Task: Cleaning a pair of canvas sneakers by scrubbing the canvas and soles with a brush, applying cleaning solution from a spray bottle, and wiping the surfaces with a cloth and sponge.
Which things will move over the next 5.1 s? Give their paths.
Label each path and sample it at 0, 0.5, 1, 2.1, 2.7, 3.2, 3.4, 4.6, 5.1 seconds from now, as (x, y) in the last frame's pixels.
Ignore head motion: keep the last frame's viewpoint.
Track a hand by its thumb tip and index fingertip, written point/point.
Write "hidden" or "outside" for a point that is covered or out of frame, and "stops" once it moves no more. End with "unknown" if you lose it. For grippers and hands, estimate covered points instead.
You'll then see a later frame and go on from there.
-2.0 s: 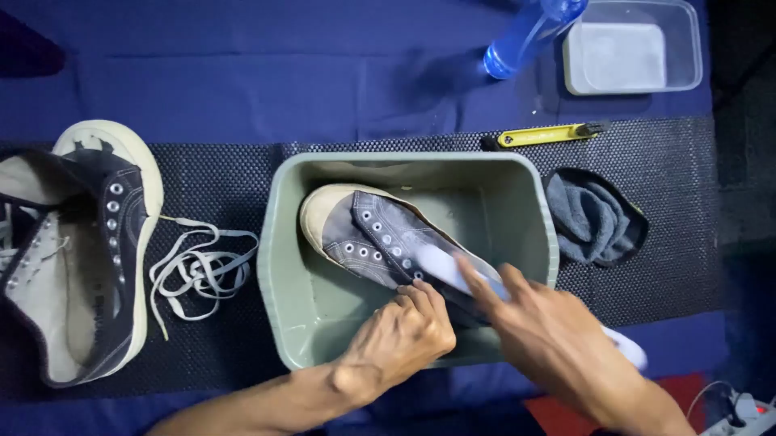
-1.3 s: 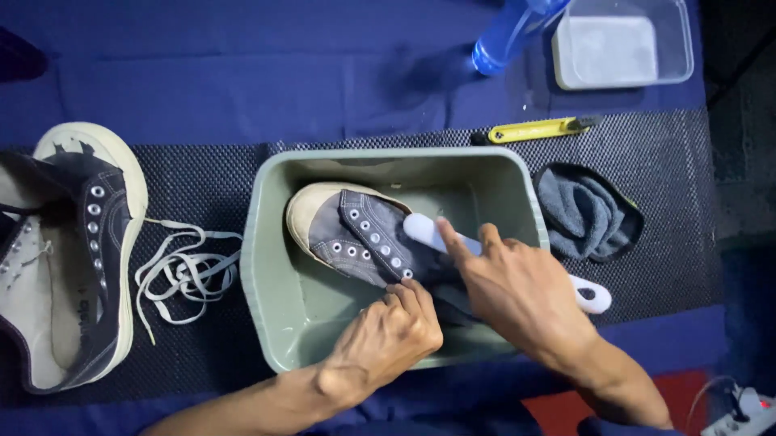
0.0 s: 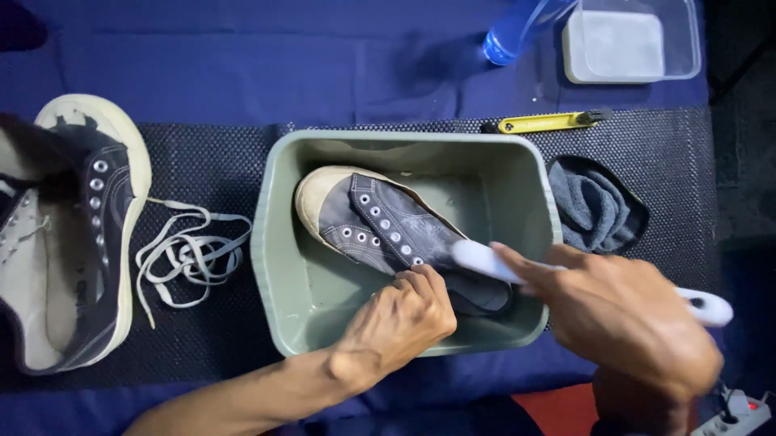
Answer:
white scrub brush: (592, 281) (599, 296) (581, 293) (573, 293) (573, 291) (568, 289) (537, 259) (502, 236) (542, 266)
right hand: (567, 298)/(496, 248) (565, 310)/(504, 255) (555, 313)/(475, 251) (539, 310)/(484, 247) (535, 306)/(486, 245) (521, 297)/(486, 238) (500, 266)/(464, 216) (489, 256)/(434, 199) (516, 290)/(459, 235)

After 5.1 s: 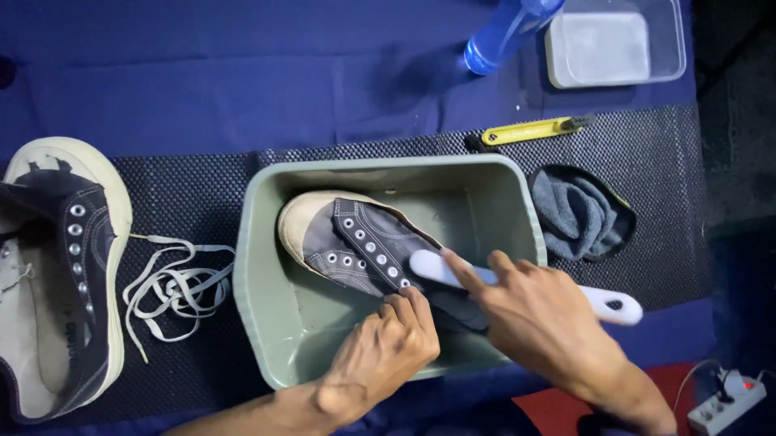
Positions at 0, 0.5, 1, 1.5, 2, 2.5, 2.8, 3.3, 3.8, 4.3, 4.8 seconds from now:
dark gray canvas sneaker: (381, 256) (385, 255) (386, 254) (388, 256) (395, 253) (403, 255) (417, 259) (418, 310) (395, 278) (384, 249) (383, 252)
white scrub brush: (526, 286) (567, 312) (583, 314) (625, 246) (602, 139) (569, 164) (580, 167) stops
left hand: (402, 298)/(401, 287) (401, 297)/(402, 287) (400, 294)/(400, 287) (392, 294)/(399, 289) (400, 285)/(409, 294) (414, 259)/(420, 259) (433, 273)/(430, 275) (438, 337)/(417, 370) (353, 260)/(401, 283) (388, 221)/(404, 209) (331, 241)/(389, 264)
right hand: (504, 306)/(445, 252) (543, 332)/(480, 267) (558, 326)/(499, 264) (624, 261)/(612, 201) (601, 153)/(622, 113) (569, 179)/(576, 142) (576, 182)/(588, 152) (486, 261)/(476, 191) (465, 294)/(445, 233) (451, 284)/(436, 189) (452, 292)/(431, 198)

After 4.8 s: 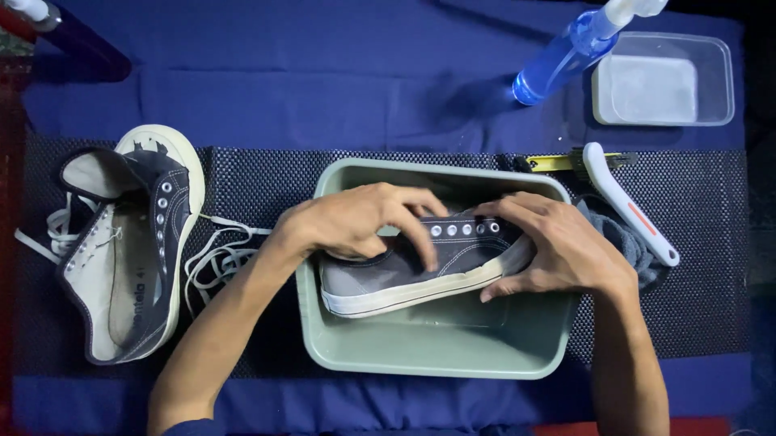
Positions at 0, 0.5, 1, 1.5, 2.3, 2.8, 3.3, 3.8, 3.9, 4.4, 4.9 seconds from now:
dark gray canvas sneaker: (424, 258) (429, 257) (413, 280) (395, 294) (433, 312) (433, 311) (427, 270) (417, 266) (417, 265) (410, 264) (407, 264)
white scrub brush: (627, 207) (627, 207) (627, 207) (622, 203) (711, 140) (629, 175) (577, 134) (687, 112) (672, 111) (692, 147) (500, 257)
green plastic basin: (440, 268) (440, 268) (440, 268) (440, 268) (440, 268) (440, 268) (434, 216) (437, 211) stops
left hand: (379, 242)/(430, 268) (380, 243)/(433, 266) (404, 241)/(440, 262) (419, 245)/(425, 256) (458, 267)/(439, 285) (450, 270)/(436, 295) (461, 237)/(450, 242) (438, 223)/(443, 240) (438, 224)/(444, 238) (440, 217)/(429, 234) (434, 217)/(430, 226)
right hand: (484, 304)/(473, 215) (583, 144)/(627, 99) (589, 122)/(630, 87) (603, 223)/(623, 190) (685, 132)/(689, 108) (598, 179)/(607, 177) (544, 137)/(557, 136) (669, 115)/(678, 87) (652, 107)/(668, 83) (673, 153)/(672, 121) (474, 273)/(461, 262)

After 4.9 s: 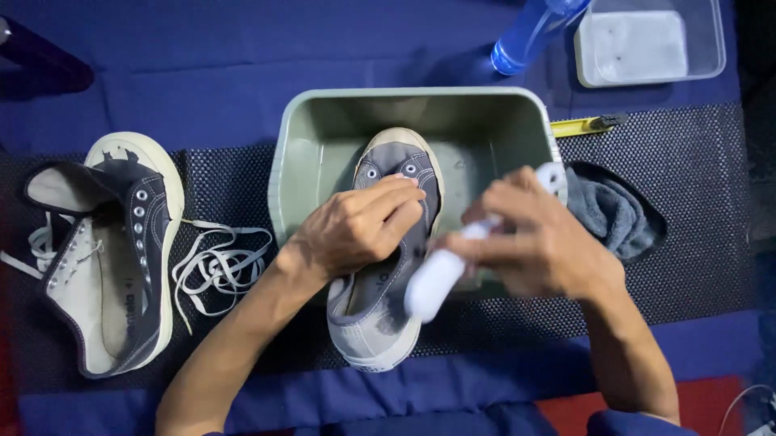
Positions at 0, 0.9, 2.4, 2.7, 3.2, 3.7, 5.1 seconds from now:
white scrub brush: (483, 236) (474, 261) (448, 256) (457, 236) (488, 296) (475, 249) (448, 240)
right hand: (455, 256)/(440, 246) (448, 268)/(413, 276) (396, 293)/(376, 291) (422, 251)/(400, 261) (412, 325)/(384, 344) (427, 275)/(425, 279) (426, 263)/(400, 251)

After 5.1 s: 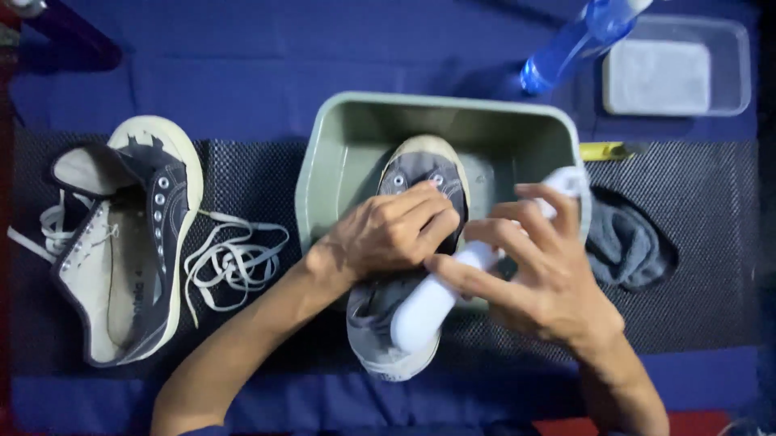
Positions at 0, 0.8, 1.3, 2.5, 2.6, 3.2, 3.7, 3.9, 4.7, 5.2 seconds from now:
white scrub brush: (487, 254) (512, 306) (510, 263) (496, 251) (514, 267) (500, 250) (486, 268) (489, 285) (487, 302) (516, 322)
right hand: (461, 275)/(435, 261) (442, 325)/(430, 332) (474, 271)/(462, 281) (485, 263)/(457, 254) (481, 282)/(449, 271) (498, 259)/(451, 248) (465, 283)/(440, 263) (462, 306)/(429, 275) (457, 304)/(436, 289) (444, 319)/(452, 324)

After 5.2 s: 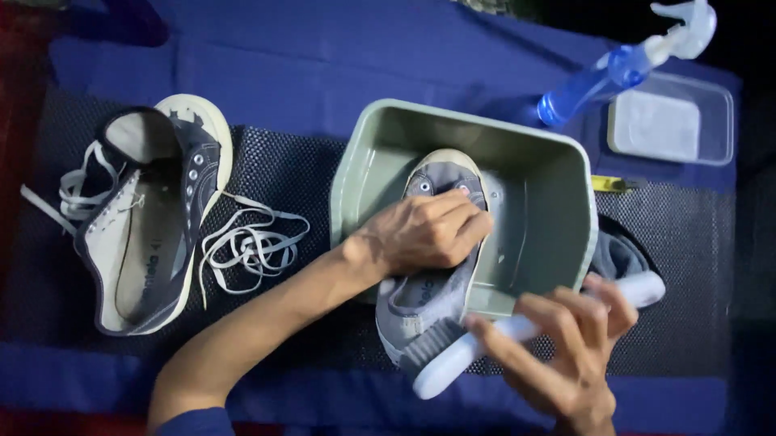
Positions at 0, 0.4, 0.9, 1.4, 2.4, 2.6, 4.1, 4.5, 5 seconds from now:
dark gray canvas sneaker: (434, 262) (432, 262) (435, 260) (442, 260) (449, 258) stops
white scrub brush: (537, 325) (563, 325) (556, 325) (540, 294) (542, 267) (534, 270) (533, 234) (534, 265) (552, 234)
left hand: (476, 210)/(462, 233) (473, 208)/(465, 232) (476, 207)/(464, 233) (478, 213)/(469, 229) (482, 217)/(471, 223) (482, 216)/(475, 218) (475, 209)/(471, 216) (475, 208)/(472, 213) (469, 204)/(466, 217)
right hand: (466, 319)/(476, 322) (476, 323)/(472, 325) (474, 334)/(461, 337) (477, 301)/(463, 306) (521, 259)/(491, 256) (505, 277)/(470, 273) (516, 251)/(492, 231) (513, 273)/(477, 263) (523, 244)/(494, 232)

